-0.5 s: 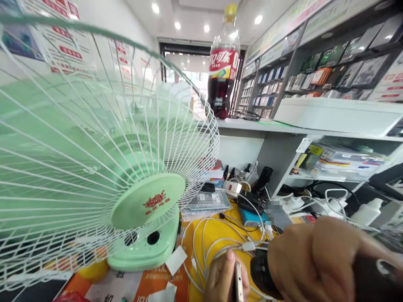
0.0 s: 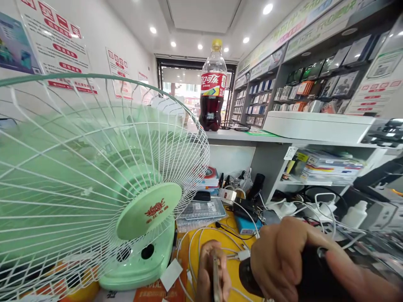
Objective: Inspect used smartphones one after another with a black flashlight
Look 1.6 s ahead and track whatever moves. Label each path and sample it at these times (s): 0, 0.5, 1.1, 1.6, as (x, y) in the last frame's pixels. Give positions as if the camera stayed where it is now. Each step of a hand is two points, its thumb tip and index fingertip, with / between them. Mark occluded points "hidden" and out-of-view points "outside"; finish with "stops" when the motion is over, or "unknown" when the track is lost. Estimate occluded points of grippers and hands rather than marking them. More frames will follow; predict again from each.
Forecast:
smartphone with metallic edge: (217, 279) (215, 264) (225, 277) (224, 269)
black flashlight: (296, 273) (297, 265) (298, 266) (287, 262)
left hand: (199, 268)/(217, 249) (222, 262)/(214, 237) (234, 291)/(218, 241) (232, 287)/(215, 234)
right hand: (341, 261)/(293, 292) (326, 247)/(293, 278) (332, 256)/(297, 277) unknown

